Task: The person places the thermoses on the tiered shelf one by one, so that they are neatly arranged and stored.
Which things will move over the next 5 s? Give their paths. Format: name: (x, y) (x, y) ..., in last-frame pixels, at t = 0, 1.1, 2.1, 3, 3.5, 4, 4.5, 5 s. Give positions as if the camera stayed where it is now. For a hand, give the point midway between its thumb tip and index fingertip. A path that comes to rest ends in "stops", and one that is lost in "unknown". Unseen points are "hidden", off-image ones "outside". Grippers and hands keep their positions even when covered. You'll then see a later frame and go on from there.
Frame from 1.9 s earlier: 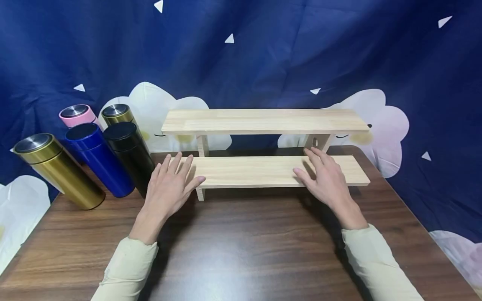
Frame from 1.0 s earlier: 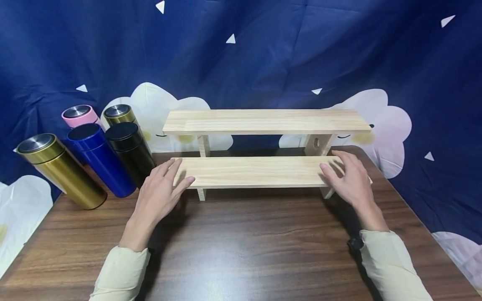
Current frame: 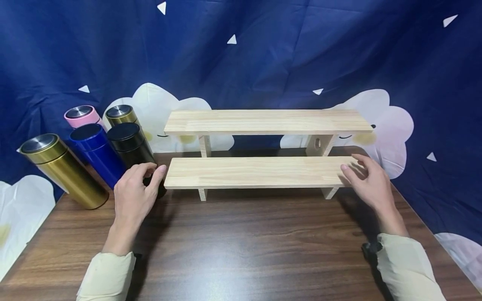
left hand: (166, 168) (138, 166) (143, 162) (144, 162) (145, 160) (143, 159) (144, 156) (148, 151)
right hand: (354, 160) (376, 168) (377, 176) stops

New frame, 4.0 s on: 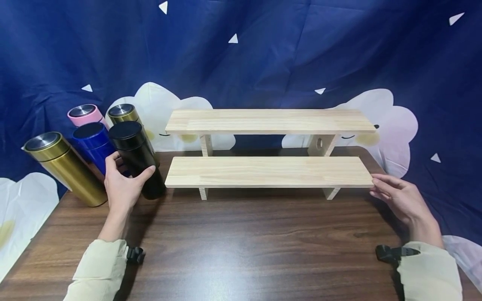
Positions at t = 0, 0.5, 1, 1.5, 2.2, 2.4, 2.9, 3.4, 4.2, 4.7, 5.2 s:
black thermos: (139, 159) (141, 157) (144, 153) (148, 145) (152, 136) (153, 134) (158, 128) (166, 121) (179, 111) (190, 104) (201, 100)
left hand: (144, 158) (145, 155) (149, 150) (154, 142) (160, 132) (162, 130) (169, 123) (176, 117) (188, 105) (198, 102) (209, 98)

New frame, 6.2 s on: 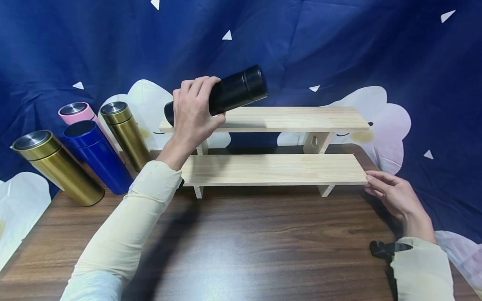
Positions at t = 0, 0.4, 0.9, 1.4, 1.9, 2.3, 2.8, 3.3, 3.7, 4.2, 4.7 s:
black thermos: (219, 96) (229, 97) (238, 94) (253, 88) (256, 78) (260, 69) (265, 67) (270, 67) (274, 66) stops
left hand: (226, 96) (235, 96) (244, 94) (258, 88) (262, 78) (264, 70) (269, 66) (275, 65) (279, 64) (279, 65) (276, 69)

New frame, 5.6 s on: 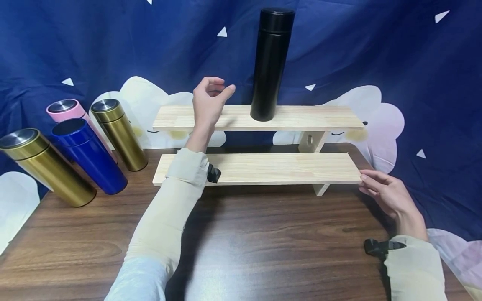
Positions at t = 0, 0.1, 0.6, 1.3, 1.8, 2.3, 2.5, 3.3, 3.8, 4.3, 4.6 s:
left hand: (234, 85) (228, 86) (205, 94) (194, 98) (188, 104) (177, 108) (168, 110) (127, 119) (102, 128) (82, 137) (81, 142)

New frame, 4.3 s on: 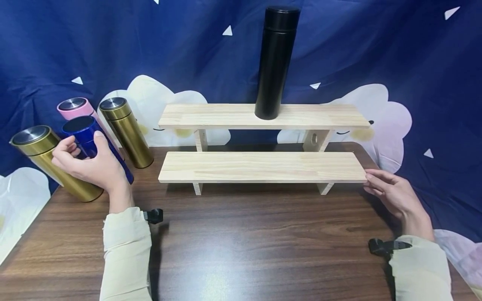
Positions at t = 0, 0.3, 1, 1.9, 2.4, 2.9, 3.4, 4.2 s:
blue thermos: (93, 148) (95, 150) (97, 151) (99, 151) (107, 148) (113, 147) (120, 146) (136, 142)
left hand: (91, 134) (90, 140) (95, 139) (99, 136) (109, 135) (118, 130) (127, 127) (145, 123)

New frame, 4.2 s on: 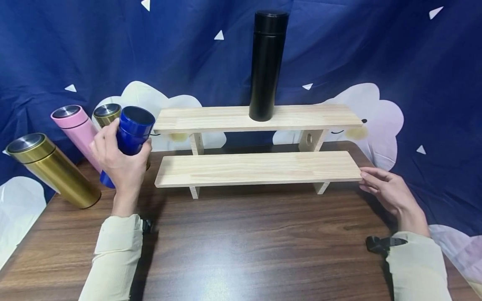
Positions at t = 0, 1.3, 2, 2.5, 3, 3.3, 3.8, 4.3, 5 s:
blue thermos: (128, 146) (157, 137) (168, 133) (175, 129) (181, 128) (187, 126) (193, 124) (203, 120) (212, 111)
left hand: (139, 127) (170, 123) (186, 119) (194, 116) (201, 115) (206, 112) (211, 108) (221, 103) (228, 95)

